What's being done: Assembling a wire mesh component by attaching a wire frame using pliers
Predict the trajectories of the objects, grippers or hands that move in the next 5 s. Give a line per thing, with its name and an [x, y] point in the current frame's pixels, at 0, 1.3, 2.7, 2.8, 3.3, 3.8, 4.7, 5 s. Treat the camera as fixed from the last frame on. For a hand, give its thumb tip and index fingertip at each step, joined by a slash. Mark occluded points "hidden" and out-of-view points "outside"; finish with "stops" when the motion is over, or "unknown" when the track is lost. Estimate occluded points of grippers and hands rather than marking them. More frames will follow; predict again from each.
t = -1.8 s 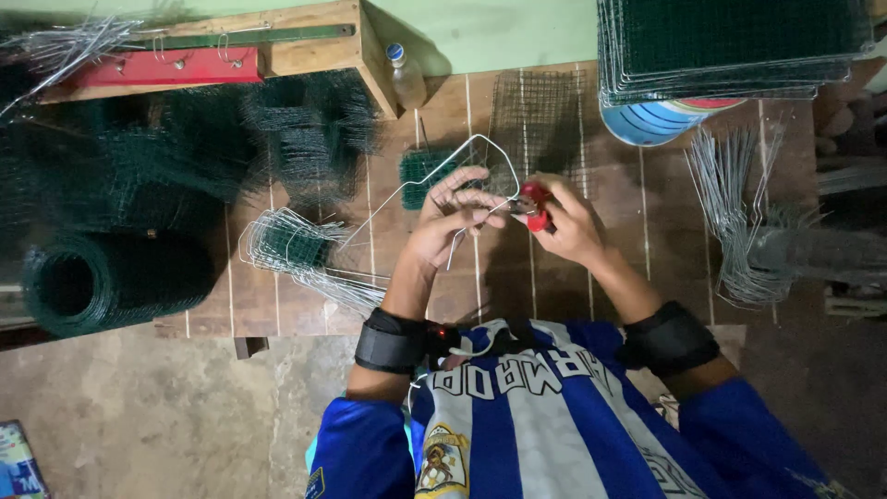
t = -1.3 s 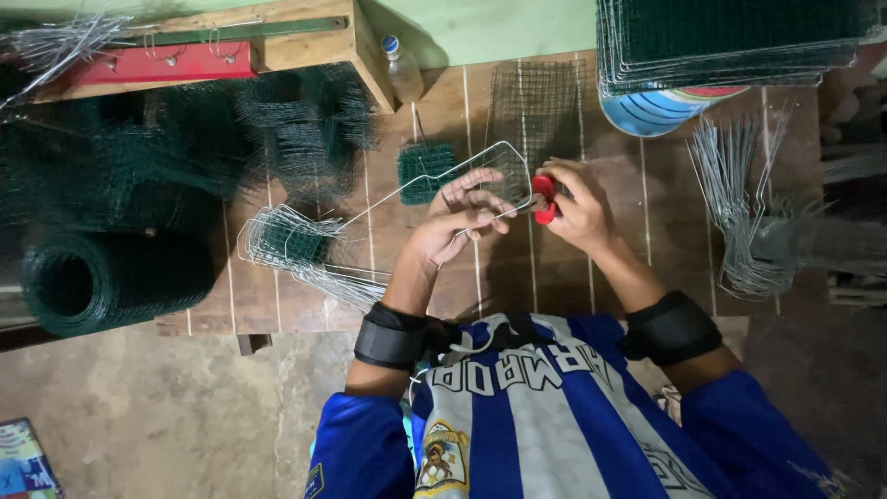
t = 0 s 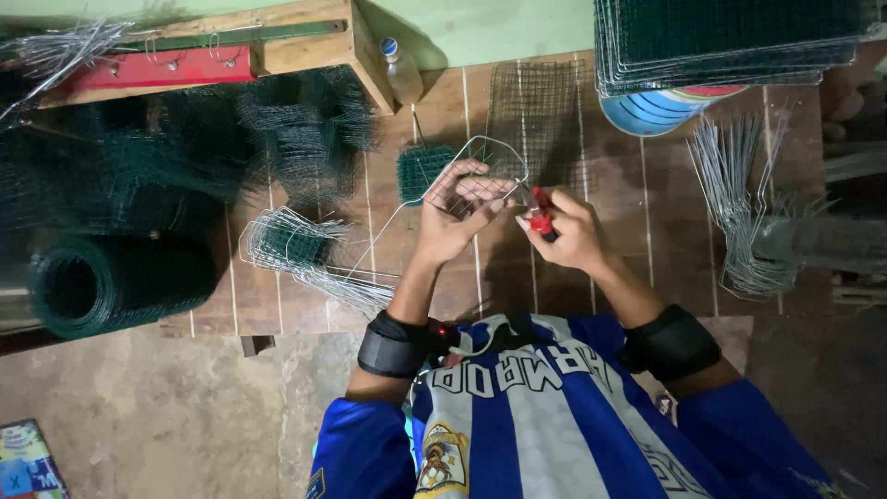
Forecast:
red-handled pliers: [538, 208] [536, 200] [551, 141] [559, 138] [575, 133] [589, 133] [518, 211] [519, 214]
bent wire frame with mesh piece: [473, 180] [476, 176] [475, 177] [478, 174] [491, 163] [500, 154] [464, 132] [465, 133]
left hand: [497, 205]/[487, 170] [483, 209]/[488, 168] [496, 203]/[487, 176] [492, 207]/[491, 178] [490, 217]/[494, 175] [494, 214]/[478, 158] [477, 195]/[429, 133] [475, 197]/[430, 133]
right hand: [524, 225]/[533, 221] [530, 207]/[534, 195] [519, 173]/[527, 171] [527, 168]/[534, 166] [538, 155]/[540, 155] [547, 153]/[551, 154] [512, 240]/[515, 227] [514, 247]/[529, 235]

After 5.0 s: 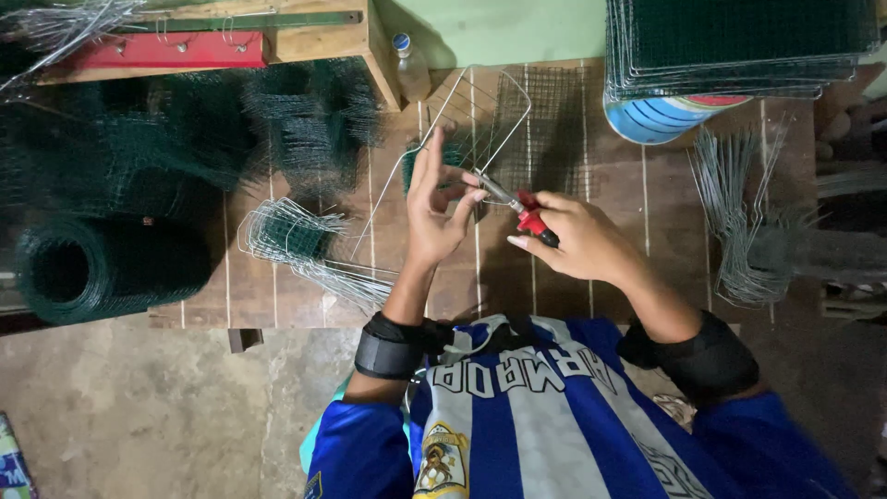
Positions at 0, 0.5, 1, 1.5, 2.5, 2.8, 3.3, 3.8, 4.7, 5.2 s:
bent wire frame with mesh piece: [471, 128] [472, 128] [474, 129] [484, 143] [507, 146] [515, 150] [518, 155] [505, 136] [497, 130] [512, 145]
left hand: [479, 192]/[437, 126] [479, 192]/[438, 126] [482, 193]/[444, 125] [474, 197]/[474, 142] [492, 234]/[474, 134] [494, 240]/[483, 137] [496, 238]/[486, 141] [496, 216]/[467, 126] [496, 202]/[466, 126] [491, 227]/[482, 137]
right hand: [516, 244]/[531, 232] [519, 244]/[536, 236] [520, 248]/[535, 239] [520, 244]/[552, 249] [523, 228]/[531, 203] [521, 228]/[519, 202] [521, 230]/[520, 209] [515, 239]/[518, 209] [521, 246]/[521, 232] [517, 232]/[526, 206]

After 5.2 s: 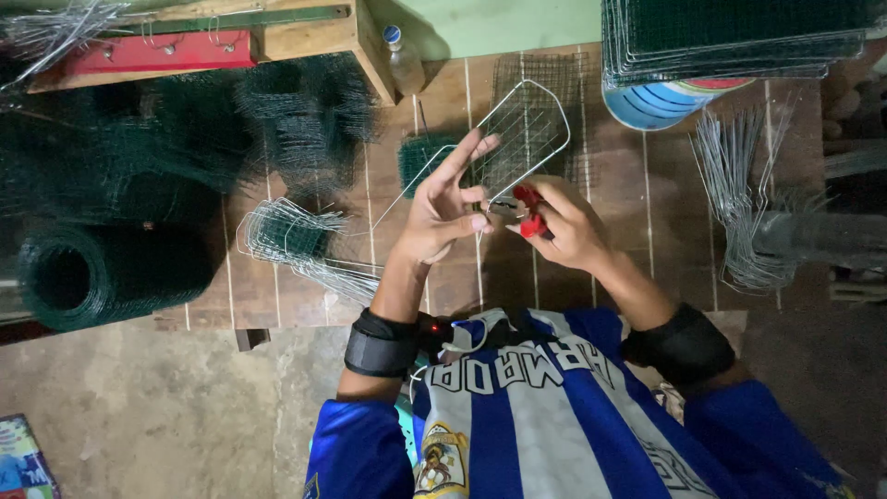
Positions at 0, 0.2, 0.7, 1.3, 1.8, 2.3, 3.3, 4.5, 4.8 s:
red-handled pliers: [525, 211] [528, 208] [534, 213] [530, 211] [529, 208] [527, 218] [598, 140] [570, 164] [578, 160]
bent wire frame with mesh piece: [507, 141] [512, 149] [529, 179] [508, 136] [494, 128] [491, 131] [516, 156] [498, 184] [502, 178]
left hand: [487, 225]/[477, 133] [485, 227]/[486, 138] [493, 247]/[510, 160] [499, 221]/[474, 129] [497, 203]/[463, 120] [491, 199]/[460, 125] [497, 208]/[487, 187] [466, 171]/[476, 176] [451, 162]/[480, 167]
right hand: [515, 229]/[523, 202] [519, 224]/[527, 199] [532, 221]/[530, 199] [517, 230]/[525, 211] [516, 230]/[532, 216] [521, 241]/[518, 229] [558, 165]/[560, 164] [537, 195]/[543, 196] [543, 190]/[548, 191]

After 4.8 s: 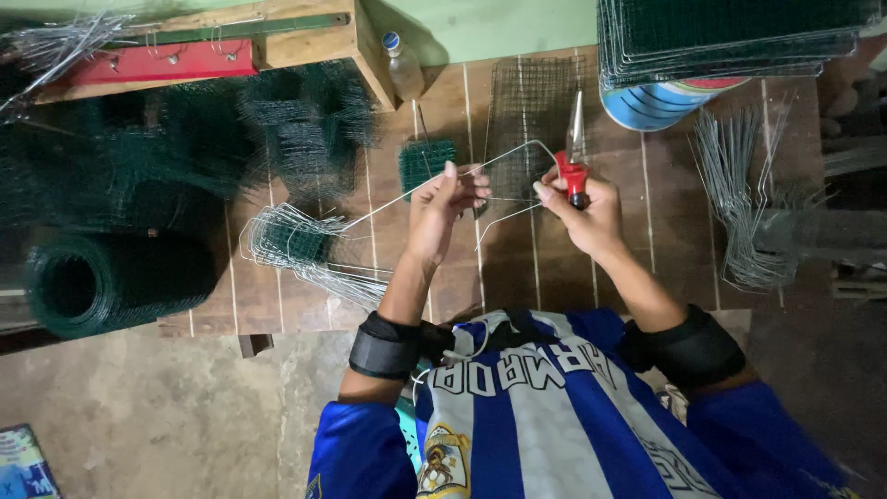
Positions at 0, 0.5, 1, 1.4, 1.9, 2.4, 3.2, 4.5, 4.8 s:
red-handled pliers: [574, 161] [572, 158] [601, 126] [579, 151] [543, 168] [580, 156] [515, 198] [517, 204] [517, 205]
bent wire frame with mesh piece: [499, 180] [511, 187] [496, 167] [452, 148] [442, 161] [424, 155] [415, 153] [432, 160] [465, 163]
left hand: [449, 165]/[478, 169] [484, 174]/[454, 140] [478, 191]/[449, 146] [454, 177]/[430, 143] [454, 184]/[449, 156] [442, 181]/[441, 163] [443, 175]/[428, 156] [449, 179]/[438, 164] [451, 182]/[449, 173]
right hand: [540, 191]/[545, 193] [555, 192]/[564, 185] [570, 148]/[576, 148] [550, 175]/[552, 164] [536, 199]/[551, 184] [558, 178]/[574, 159] [510, 226]/[519, 220] [513, 235]/[526, 236] [511, 234]/[520, 240]

